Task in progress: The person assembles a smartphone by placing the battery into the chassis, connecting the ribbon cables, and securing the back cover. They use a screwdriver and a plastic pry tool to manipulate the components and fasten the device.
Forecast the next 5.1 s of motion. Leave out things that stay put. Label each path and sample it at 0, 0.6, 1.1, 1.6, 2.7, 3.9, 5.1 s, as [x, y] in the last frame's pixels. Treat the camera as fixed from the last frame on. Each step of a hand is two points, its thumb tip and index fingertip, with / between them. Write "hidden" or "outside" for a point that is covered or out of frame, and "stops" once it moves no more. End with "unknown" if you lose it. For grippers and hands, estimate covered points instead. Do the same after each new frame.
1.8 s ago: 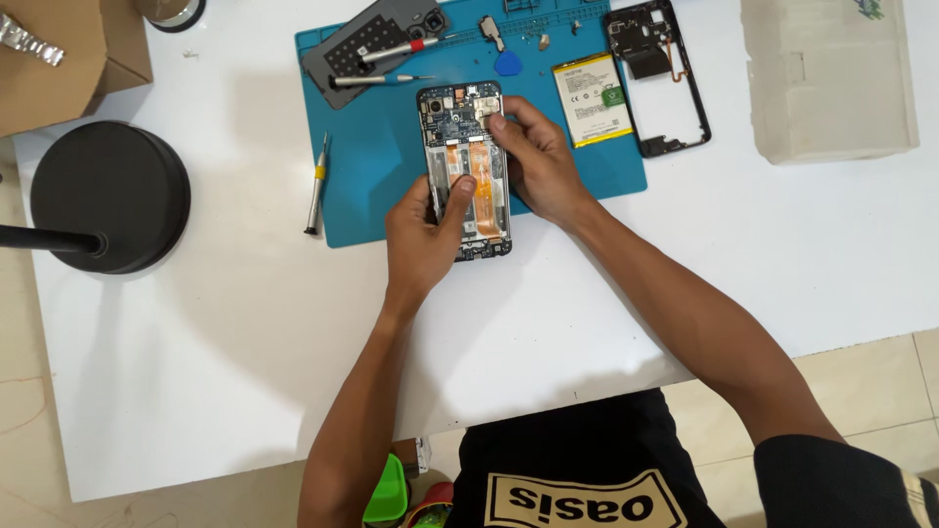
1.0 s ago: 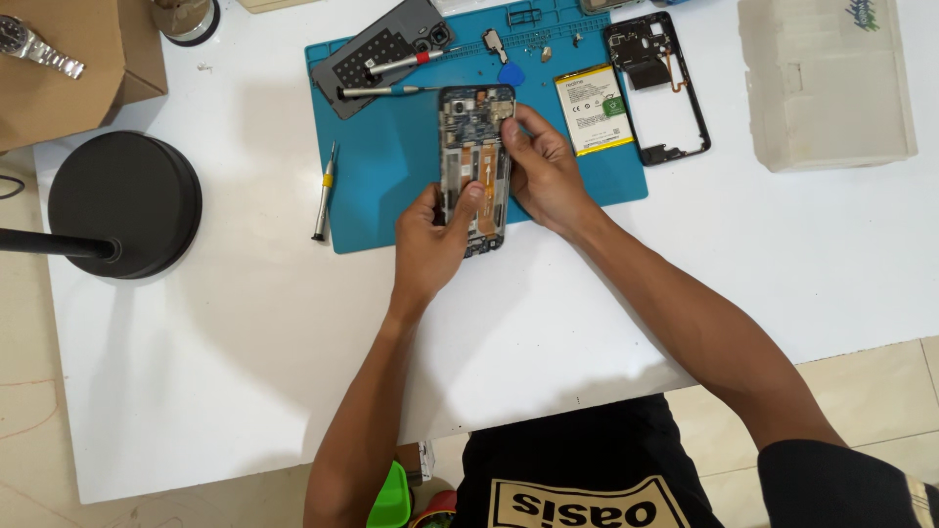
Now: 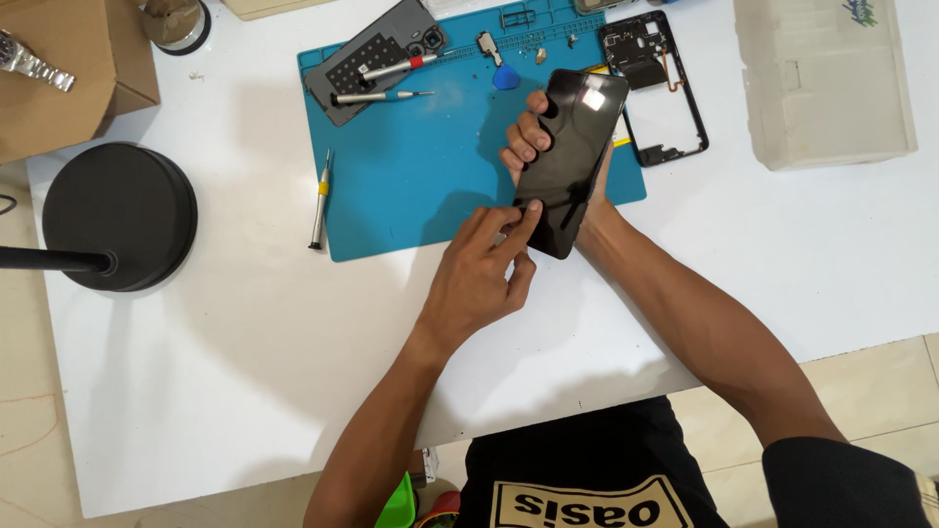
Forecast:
opened smartphone with screen and circuit board: [569, 163] [579, 186] [591, 181] [596, 169] [539, 139] [500, 134] [487, 119]
white and yellow phone battery: [619, 128] [619, 128] [619, 128] [619, 128] [619, 128] [642, 42] [640, 67]
left hand: [521, 250]/[540, 205] [546, 250]/[543, 241] [536, 233]/[534, 237] [430, 181]/[444, 186] [422, 160]/[416, 161] [476, 154]/[483, 132] [468, 144]/[468, 117]
right hand: [597, 91]/[545, 107] [607, 118]/[556, 133] [615, 110]/[573, 127] [613, 98]/[578, 109] [577, 85]/[564, 94] [629, 66]/[628, 38] [604, 97]/[663, 39]

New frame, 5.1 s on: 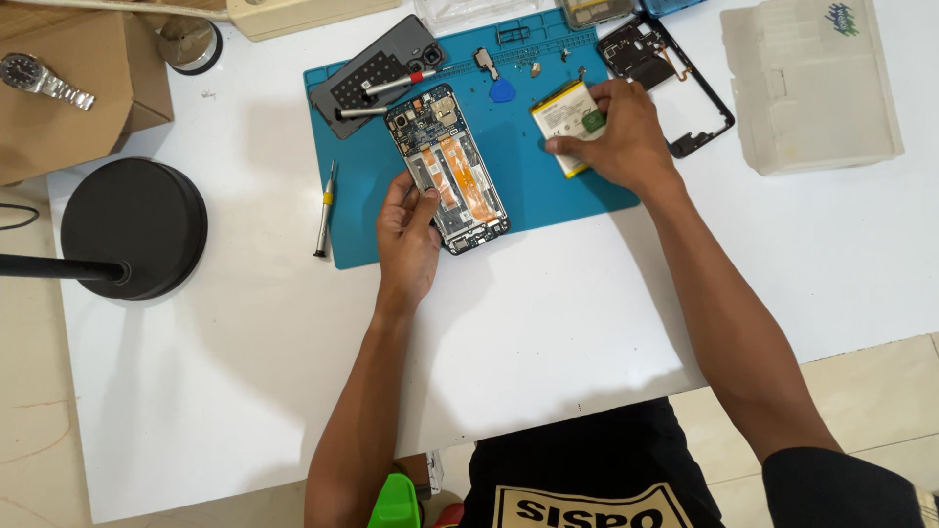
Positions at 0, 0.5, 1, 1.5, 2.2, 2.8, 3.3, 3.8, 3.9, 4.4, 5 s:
opened smartphone with screen and circuit board: [448, 170] [451, 171] [458, 171] [461, 164] [481, 113] [515, 62] outside outside outside outside outside
white and yellow phone battery: [571, 129] [573, 141] [539, 127] [484, 165] [502, 116] [545, 57] outside outside outside outside outside
left hand: [431, 191]/[432, 168] [433, 193]/[434, 169] [440, 196]/[443, 167] [437, 184]/[447, 157] [483, 146]/[470, 108] [513, 95]/[491, 52] [549, 38]/outside outside outside outside outside
right hand: [548, 150]/[598, 100] [558, 139]/[604, 136] [540, 120]/[531, 119] [488, 163]/[487, 143] [502, 138]/[527, 106] [547, 93]/[551, 112] outside outside outside outside outside

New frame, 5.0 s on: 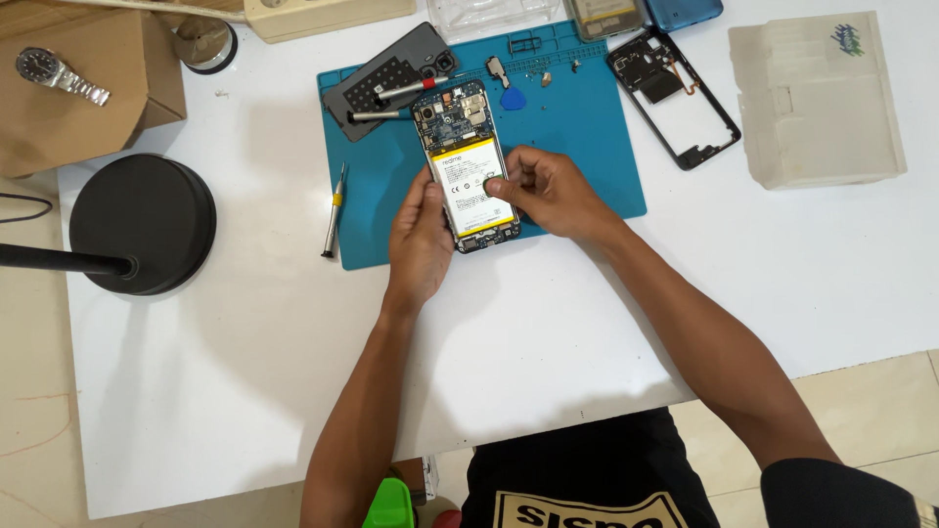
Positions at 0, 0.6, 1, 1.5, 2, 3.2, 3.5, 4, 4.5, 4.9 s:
opened smartphone with screen and circuit board: [467, 167] [472, 163] [510, 220] [522, 227] [529, 233] [528, 260] stops
white and yellow phone battery: [474, 188] [469, 185] [498, 231] [510, 232] [525, 232] [516, 264] stops
black plastic phone midframe: [673, 98] [673, 98] [688, 129] [674, 142] [611, 155] [504, 209] [514, 213] [517, 219] [530, 233] [533, 236]
left hand: [431, 189]/[447, 159] [437, 158]/[450, 142] [519, 221]/[496, 196] [529, 233]/[522, 192] [534, 238]/[524, 176] [468, 201]/[472, 178] [486, 221]/[492, 198] [493, 231]/[501, 208] [499, 263]/[511, 215] [502, 275]/[493, 202]
right hand: [491, 187]/[505, 192] [639, 51]/[658, 31] [639, 162]/[718, 85] [643, 156]/[705, 85] [580, 175]/[633, 103] [557, 186]/[554, 171] [561, 188]/[560, 178] [567, 191]/[562, 178] [586, 215]/[564, 194] [594, 219]/[564, 203]

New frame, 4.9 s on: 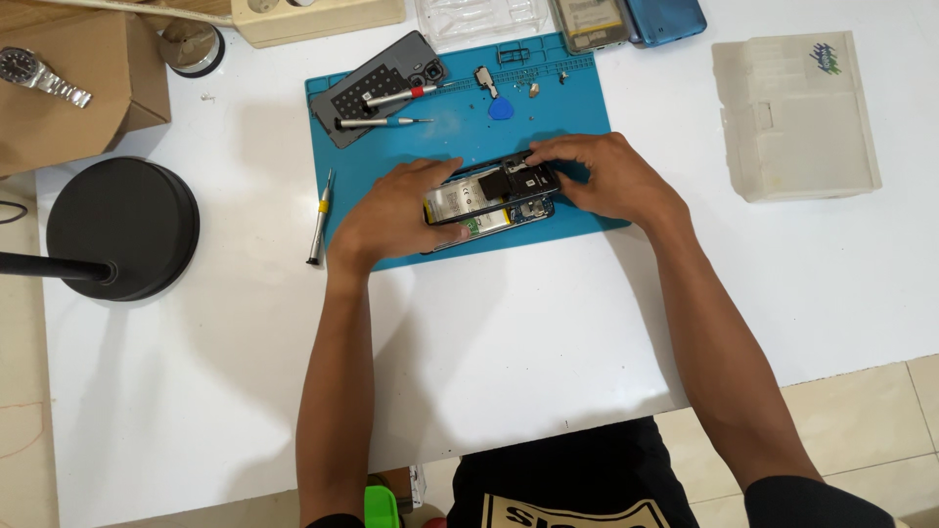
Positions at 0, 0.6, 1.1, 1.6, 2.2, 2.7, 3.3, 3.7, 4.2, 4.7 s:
white and yellow phone battery: [467, 210] [467, 210] [467, 210] [467, 210] [467, 210] [485, 223] [486, 224] [473, 223] stops
black plastic phone midframe: [491, 189] [493, 196] [491, 202] [489, 206] [489, 206] [492, 220] [492, 221] [483, 219] [482, 217] [483, 209]
left hand: [463, 240]/[456, 163] [472, 260]/[459, 175] [472, 270]/[465, 183] [469, 277]/[461, 186] [477, 262]/[465, 191] [485, 274]/[472, 200] [486, 276]/[468, 208] [489, 261]/[462, 199] stops
right hand: [562, 184]/[531, 166] [571, 187]/[532, 169] [531, 242]/[524, 157] [528, 241]/[522, 163] [535, 244]/[522, 164] [545, 254]/[527, 185] [547, 253]/[528, 186] [539, 250]/[521, 184] [536, 251]/[519, 184] [528, 250]/[514, 173]

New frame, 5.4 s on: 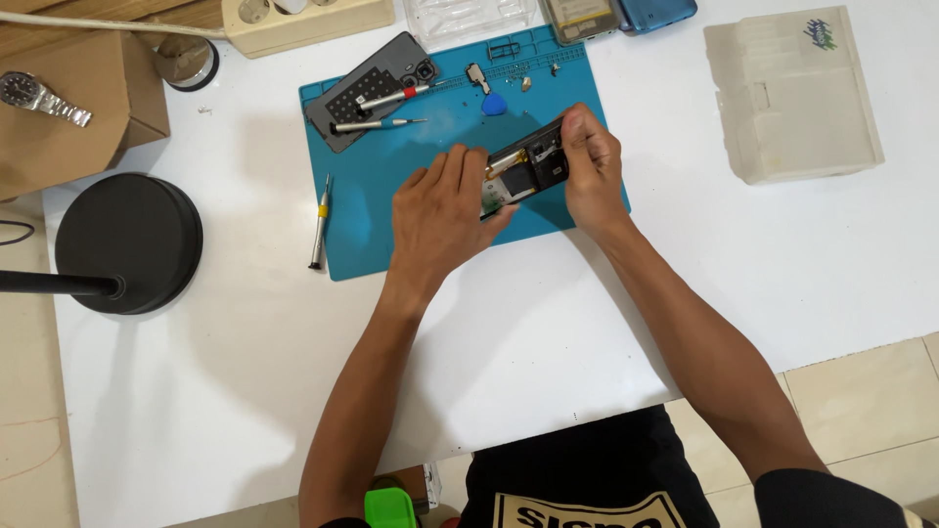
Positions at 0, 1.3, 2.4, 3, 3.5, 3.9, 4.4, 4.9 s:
opened smartphone with screen and circuit board: [506, 175] [480, 168] [483, 177] [452, 166] [441, 166] [475, 172] [488, 172] [513, 132]
white and yellow phone battery: [496, 192] [469, 189] [481, 186] [479, 183] [478, 181] [476, 179] [488, 198] [510, 162]
black plastic phone midframe: [509, 175] [483, 165] [485, 174] [455, 166] [444, 166] [478, 170] [489, 167] [513, 130]
left hand: [508, 210]/[480, 159] [509, 204]/[455, 171] [452, 154]/[475, 208] [413, 147]/[454, 192] [404, 140]/[442, 188] [451, 150]/[478, 196] [472, 154]/[484, 186] [499, 168]/[492, 135]
right hand: [575, 116]/[562, 153] [521, 175]/[520, 212] [469, 223]/[493, 243] [450, 252]/[485, 257] [448, 250]/[477, 261] [474, 203]/[480, 218] [497, 176]/[504, 208] [539, 125]/[521, 120]

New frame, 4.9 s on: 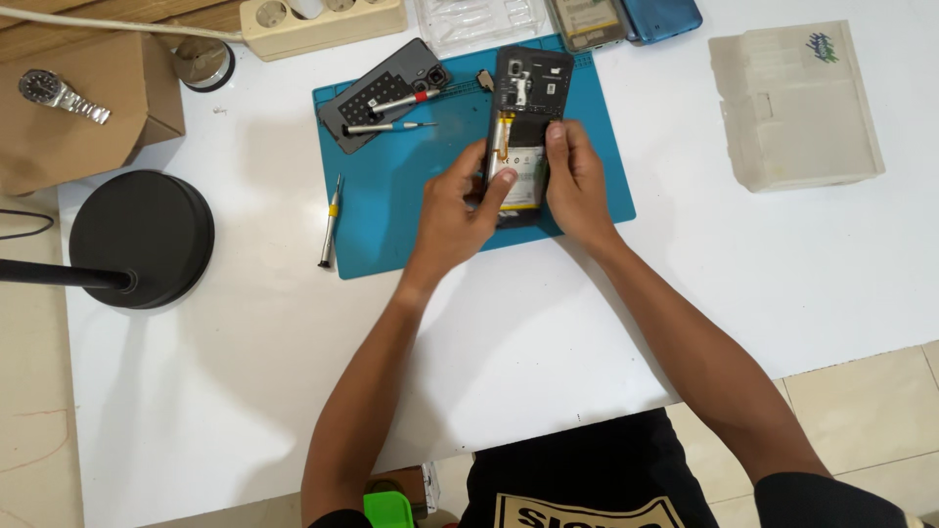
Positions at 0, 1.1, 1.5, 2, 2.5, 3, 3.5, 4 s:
opened smartphone with screen and circuit board: [525, 138] [524, 164] [525, 168] [515, 190] [492, 206] [498, 210] [520, 217] [504, 193]
black plastic phone midframe: [525, 135] [549, 154] hidden hidden hidden hidden hidden hidden
left hand: [510, 173]/[504, 140] [554, 209]/[524, 155] [565, 240]/[530, 162] [526, 172]/[452, 99] [477, 162]/[469, 149] [491, 163]/[478, 152] [512, 156]/[515, 152] [470, 125]/[480, 127]
right hand: [551, 131]/[532, 126] [552, 155]/[511, 115] [560, 147]/[501, 134] [549, 163]/[508, 173] [490, 206]/[508, 179] [502, 198]/[535, 215] [528, 172]/[562, 196] [523, 200]/[575, 213]

